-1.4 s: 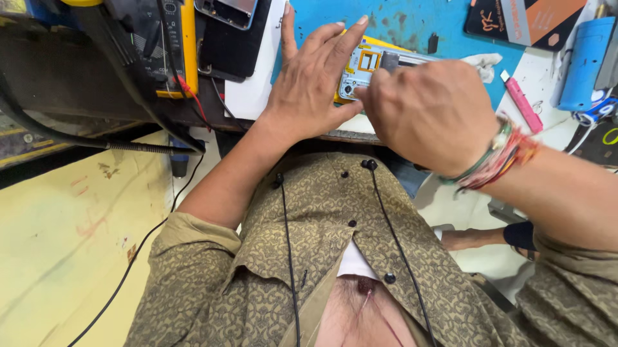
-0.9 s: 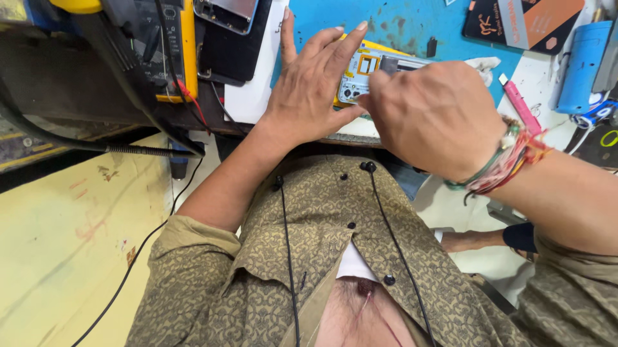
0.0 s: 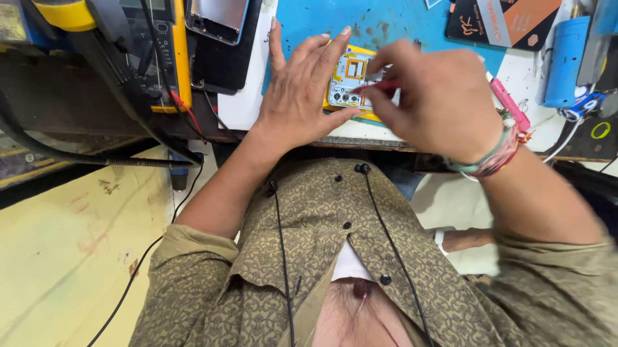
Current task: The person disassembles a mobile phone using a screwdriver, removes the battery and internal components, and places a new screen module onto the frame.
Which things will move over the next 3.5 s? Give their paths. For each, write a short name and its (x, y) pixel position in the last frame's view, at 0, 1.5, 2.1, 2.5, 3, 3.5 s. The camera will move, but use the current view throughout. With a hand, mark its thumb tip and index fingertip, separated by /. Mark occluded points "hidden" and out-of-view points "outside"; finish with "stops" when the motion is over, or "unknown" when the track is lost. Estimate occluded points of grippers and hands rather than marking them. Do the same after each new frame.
light blue opened phone with Meetoo screen: (372, 77) (386, 81) (386, 81) (381, 83) (391, 73) (391, 68)
red precision screwdriver: (380, 87) (407, 58) (399, 68) (397, 69) (366, 87) hidden
left hand: (359, 115)/(342, 26) (349, 80)/(344, 72) (347, 79)/(344, 73) (363, 115)/(351, 32) (366, 113)/(353, 25) (358, 105)/(353, 23)
right hand: (371, 95)/(385, 77) (399, 61)/(425, 31) (388, 71)/(419, 40) (389, 78)/(421, 38) (365, 90)/(369, 66) (360, 109)/(365, 102)

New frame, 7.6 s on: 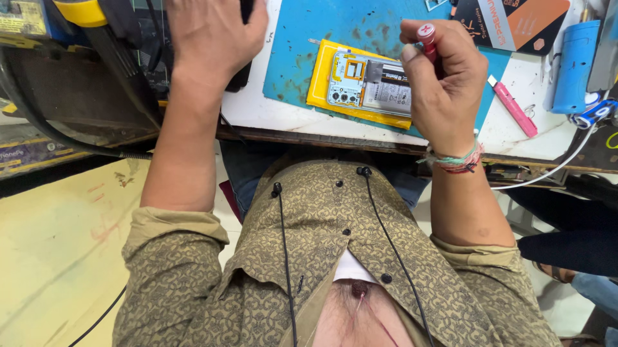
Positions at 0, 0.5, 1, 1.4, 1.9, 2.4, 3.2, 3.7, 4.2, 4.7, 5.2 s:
light blue opened phone with Meetoo screen: (381, 86) (381, 86) (381, 86) (381, 86) (364, 90) (347, 86) stops
red precision screwdriver: (428, 46) (418, 57) (485, 58) (548, 64) (513, 99) (447, 82) (432, 78) (423, 76) (431, 71) (421, 76) (457, 75)
yellow screen package: (365, 87) (365, 87) (365, 87) (365, 87) (352, 89) stops
right hand: (413, 53)/(408, 36) (402, 57)/(397, 49) (486, 53)/(533, 29) (561, 65)/(600, 52) (520, 95)/(574, 86) (444, 84)/(484, 66) (417, 70)/(437, 65) (436, 78)/(472, 83) (428, 73)/(455, 72) (427, 74)/(469, 78) (438, 78)/(458, 66)

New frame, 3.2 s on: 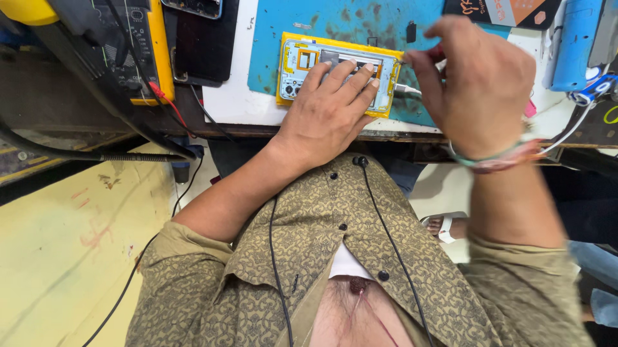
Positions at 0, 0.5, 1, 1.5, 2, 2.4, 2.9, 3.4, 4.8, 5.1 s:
red precision screwdriver: (430, 62) (420, 59) (428, 54) (418, 60) (457, 57) (435, 111) (431, 113) (436, 114) (400, 106) (404, 108)
left hand: (370, 121)/(375, 82) (370, 124)/(376, 82) (371, 125)/(377, 84) (372, 124)/(378, 83) (370, 131)/(376, 84) (369, 130)/(378, 80) (369, 130)/(376, 81) (371, 138)/(390, 95) stops
right hand: (413, 54)/(435, 48) (434, 61)/(473, 64) (425, 57)/(455, 54) (423, 58)/(470, 60) (436, 61)/(458, 47) (428, 116)/(462, 102) (425, 118)/(453, 104) (434, 117)/(467, 105) (410, 129)/(418, 114) (413, 114)/(440, 119)

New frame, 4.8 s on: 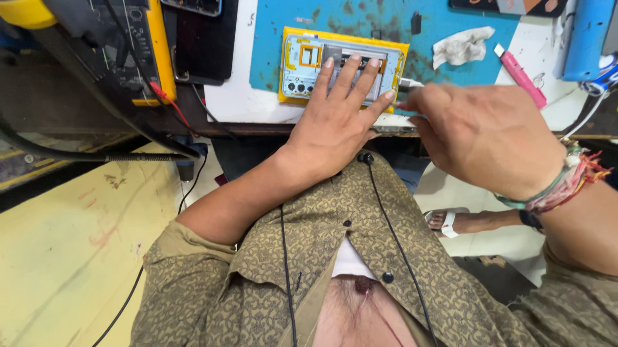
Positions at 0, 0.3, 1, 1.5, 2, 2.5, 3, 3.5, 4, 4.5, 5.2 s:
red precision screwdriver: (404, 105) (408, 107) (445, 81) (426, 65) (407, 48) (387, 30) (400, 65) (406, 75) (420, 80) (401, 86) (407, 88)
left hand: (373, 135)/(392, 92) (374, 136)/(394, 91) (374, 136)/(396, 92) (382, 141)/(394, 99) (341, 98)/(332, 95) (324, 67)/(316, 48) (343, 81)/(340, 69) (363, 88)/(359, 67) (369, 111)/(366, 81) stops
right hand: (413, 128)/(422, 112) (417, 112)/(446, 117) (422, 83)/(450, 80) outside outside (394, 27)/outside (401, 69)/(432, 46) (404, 78)/(436, 44) (424, 80)/(435, 60) (406, 86)/(413, 72) (413, 91)/(446, 92)

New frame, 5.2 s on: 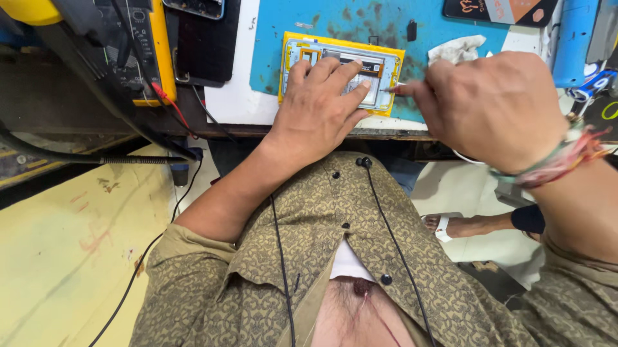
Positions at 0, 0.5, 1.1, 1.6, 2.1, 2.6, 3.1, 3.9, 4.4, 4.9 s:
light blue opened phone with Meetoo screen: (341, 72) (340, 73) (341, 72) (343, 72) (349, 76) (357, 82) (361, 67) (338, 89) (340, 86) (335, 88)
red precision screwdriver: (404, 90) (399, 90) (399, 91) (469, 10) hidden hidden hidden hidden hidden hidden
white charging cable: (468, 159) (468, 159) (468, 159) (468, 159) (468, 159) (549, 161) (521, 171) (500, 166) stops
left hand: (364, 115)/(366, 83) (363, 118)/(367, 85) (365, 119)/(367, 84) (364, 120)/(368, 86) (348, 123)/(350, 88) (298, 106)/(296, 91) (348, 78)/(357, 57) (273, 49)/(369, 54) (272, 45)/(364, 53) (269, 45)/(363, 60)
right hand: (410, 93)/(441, 93) (399, 91)/(439, 94) (398, 95)/(429, 94) (479, 18)/(478, 31) (389, 70)/(403, 34) (376, 112)/(386, 85) (391, 100)/(383, 87) (360, 134)/(352, 121) (360, 141)/(353, 118) (359, 147)/(351, 121)

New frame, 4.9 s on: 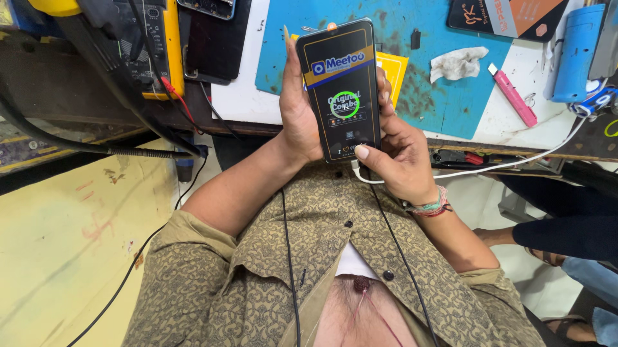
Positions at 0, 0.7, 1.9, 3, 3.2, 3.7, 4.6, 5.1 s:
light blue opened phone with Meetoo screen: (341, 92) (340, 91) (370, 92) hidden hidden hidden hidden hidden
yellow screen package: (348, 75) (348, 75) (348, 75) (348, 75) (366, 79) (366, 87) (386, 70) (386, 70)
white charging cable: (492, 168) (494, 168) (507, 176) (524, 172) stops
phone frame with black-and-orange screen cover: (506, 17) (506, 17) (506, 17) (513, 13) (518, 22) (517, 26) (386, 71) (392, 63)
flat silver phone battery: hidden hidden hidden hidden hidden hidden (509, 20) (578, 10)
left hand: (282, 46)/(370, 66) (281, 51)/(367, 59) (304, 54)/(384, 47) (357, 120)/(358, 85) (352, 121)/(354, 53) (351, 124)/(359, 40) (354, 107)/(345, 29) (360, 104)/(346, 55)
right hand: (361, 151)/(354, 125) (357, 149)/(353, 125) (395, 135)/(391, 117) (542, 25)/(552, 10) (533, 29)/(542, 12) (538, 32)/(538, 14) (498, 50)/(516, 18) (566, 28)/(571, 10)

